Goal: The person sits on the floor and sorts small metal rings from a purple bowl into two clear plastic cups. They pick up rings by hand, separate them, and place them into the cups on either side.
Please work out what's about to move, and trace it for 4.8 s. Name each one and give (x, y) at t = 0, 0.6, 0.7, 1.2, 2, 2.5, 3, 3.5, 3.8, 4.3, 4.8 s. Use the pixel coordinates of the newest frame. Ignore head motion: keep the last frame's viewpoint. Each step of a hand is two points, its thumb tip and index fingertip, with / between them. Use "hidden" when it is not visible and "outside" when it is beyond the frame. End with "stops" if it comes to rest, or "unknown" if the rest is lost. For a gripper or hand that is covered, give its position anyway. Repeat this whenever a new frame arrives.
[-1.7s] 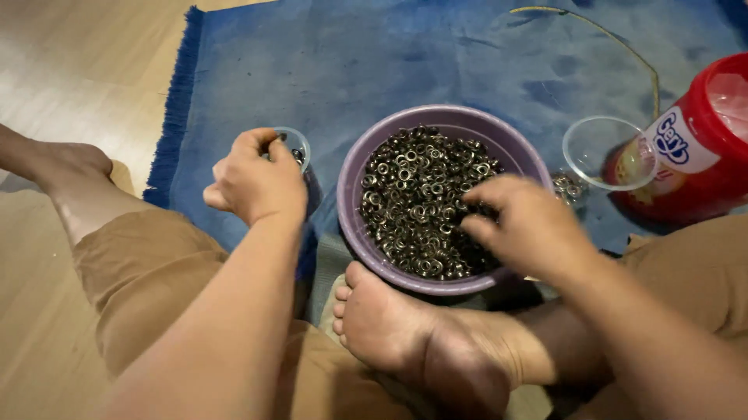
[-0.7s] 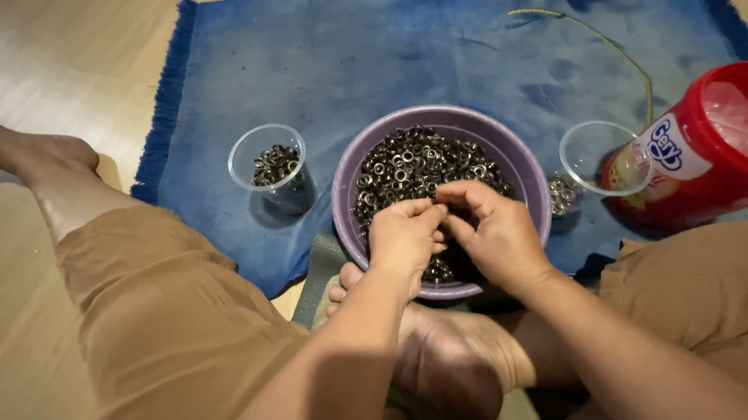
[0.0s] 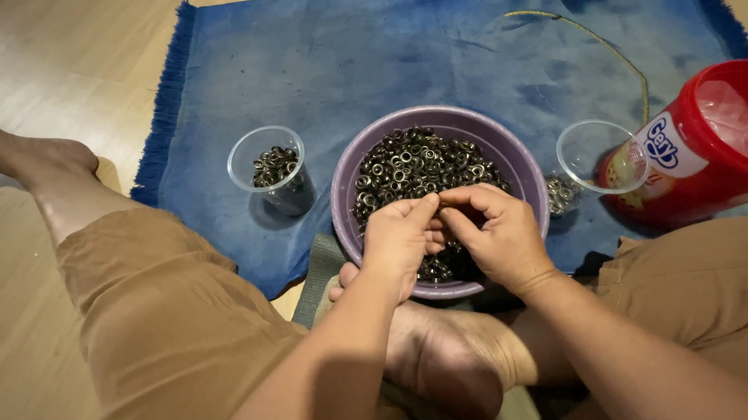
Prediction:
small metal ring: (439, 203) (440, 204) (440, 204) (441, 204) (440, 203) (447, 206) (479, 182) hidden hidden hidden hidden
left hand: (434, 195)/(440, 205) (447, 206)/(435, 202) (443, 204)/(435, 200) (436, 201)/(434, 201) (435, 205)/(436, 200) (437, 203)/(441, 201) (452, 219)/(447, 210) (432, 239)/(423, 232) (454, 248)/(437, 230) (461, 254)/(445, 241) (432, 220)/(440, 219)
right hand: (445, 209)/(437, 197) (446, 214)/(437, 208) (444, 214)/(437, 206) (448, 207)/(443, 202) (444, 220)/(445, 205) (453, 214)/(453, 203) (489, 182)/(482, 178) (627, 152)/(633, 130) (619, 143)/(622, 140) (509, 168)/(498, 160) (431, 238)/(426, 220)

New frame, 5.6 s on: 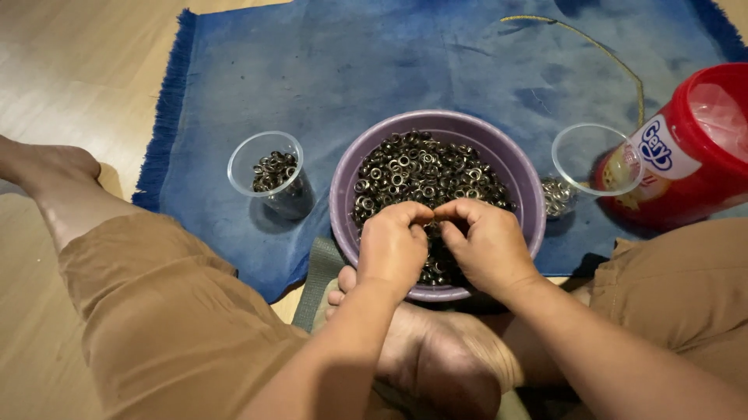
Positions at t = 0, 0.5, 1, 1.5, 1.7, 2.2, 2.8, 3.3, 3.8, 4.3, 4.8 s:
small metal ring: (434, 222) (435, 221) (460, 190) (600, 137) (619, 140) hidden hidden hidden hidden hidden hidden
left hand: (417, 226)/(434, 215) (300, 158)/(299, 143) (301, 173)/(298, 167) (421, 222)/(417, 213) (419, 221)/(414, 211) (433, 240)/(422, 218) (430, 232)/(435, 230) (433, 224)/(436, 219) (429, 215)/(431, 207) (434, 208)/(432, 198) (420, 219)/(430, 205)
right hand: (442, 224)/(432, 213) (440, 220)/(436, 218) (468, 188)/(461, 184) (617, 130)/(614, 128) (632, 129)/(630, 121) (592, 130)/(585, 121) (437, 226)/(433, 226) (444, 212)/(431, 205) (438, 219)/(429, 200) (434, 221)/(423, 200) (440, 211)/(431, 203)

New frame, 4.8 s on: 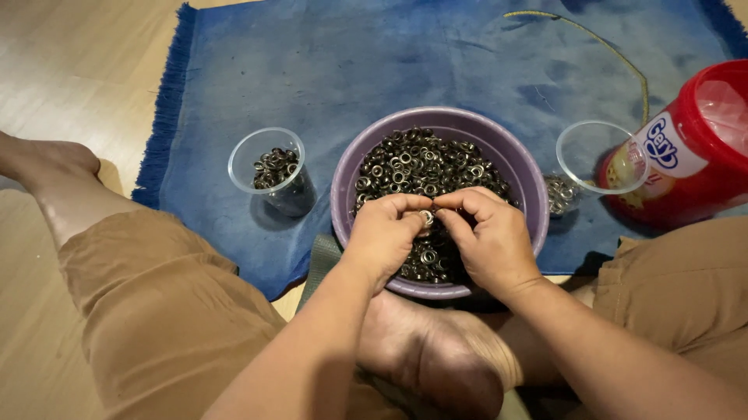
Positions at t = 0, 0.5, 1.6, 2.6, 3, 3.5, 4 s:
left hand: (423, 217)/(432, 203) (435, 220)/(436, 203) (342, 180)/(341, 171) (433, 200)/(434, 194) (433, 210)/(436, 199) (425, 205)/(431, 198) (436, 207)/(440, 200)
right hand: (443, 210)/(434, 202) (442, 214)/(433, 207) (624, 129)/(631, 117) (449, 203)/(443, 191) (447, 209)/(444, 203) (448, 202)/(442, 200) (444, 211)/(438, 210)

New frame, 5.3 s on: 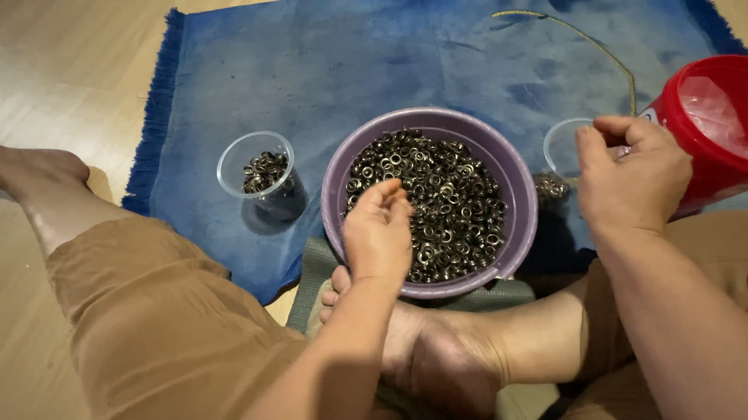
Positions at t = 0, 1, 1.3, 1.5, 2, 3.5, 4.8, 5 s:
left hand: (404, 204)/(403, 183) (440, 206)/(432, 209) (433, 210)/(432, 202) (436, 210)/(441, 205) (285, 155)/(280, 153) (437, 215)/(432, 207) (431, 212)/(426, 212) (437, 210)/(433, 207)
right hand: (589, 127)/(596, 120) (437, 209)/(431, 197) (444, 216)/(427, 204) (445, 215)/(436, 207) (460, 215)/(449, 214) (447, 217)/(439, 205) (444, 223)/(425, 187) (443, 214)/(430, 199)

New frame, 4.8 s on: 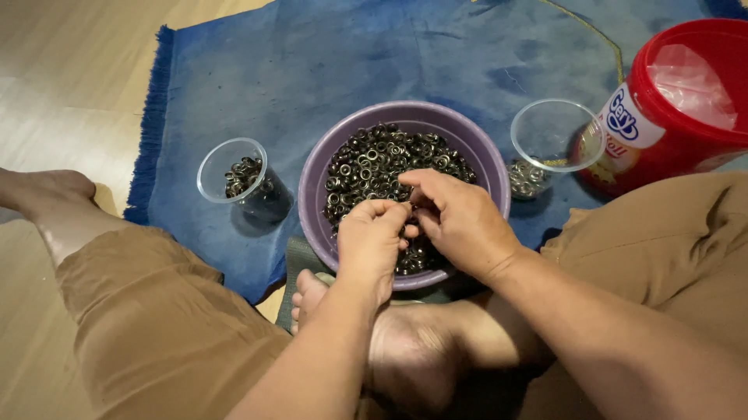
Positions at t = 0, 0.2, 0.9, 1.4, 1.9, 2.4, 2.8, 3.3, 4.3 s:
left hand: (406, 205)/(404, 205) (412, 202)/(411, 200) (204, 159)/(223, 164) (209, 139)/(217, 137) (427, 197)/(411, 191) (413, 201)/(409, 191) (407, 202)/(415, 200) (411, 195)/(416, 197) (406, 196)/(410, 195)
right hand: (420, 215)/(398, 180) (418, 206)/(403, 192) (412, 220)/(397, 210) (401, 268)/(390, 246) (418, 200)/(413, 192) (422, 202)/(409, 197) (420, 207)/(410, 199) (422, 198)/(412, 193) (428, 194)/(412, 183)

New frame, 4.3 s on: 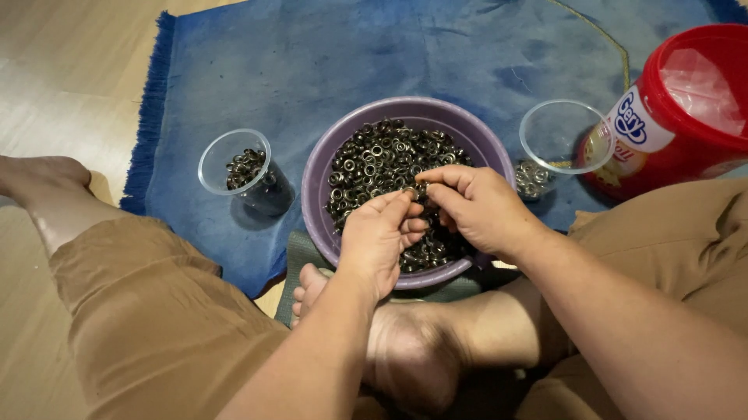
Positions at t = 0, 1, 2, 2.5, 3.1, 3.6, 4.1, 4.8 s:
small metal ring: (420, 189) (418, 199) (420, 198) (414, 211) (425, 197) (419, 194) hidden hidden
left hand: (410, 194)/(414, 193) (415, 195)/(405, 197) (416, 195)/(404, 197) (418, 208)/(409, 200) (424, 200)/(419, 199) (422, 209)/(417, 202) (259, 157)/(249, 146) (402, 226)/(406, 221)
right hand: (433, 193)/(417, 181) (417, 212)/(408, 194) (416, 208)/(405, 190) (429, 191)/(418, 178) (437, 196)/(417, 186) (426, 202)/(417, 187) (409, 239)/(405, 225) (422, 239)/(414, 218)

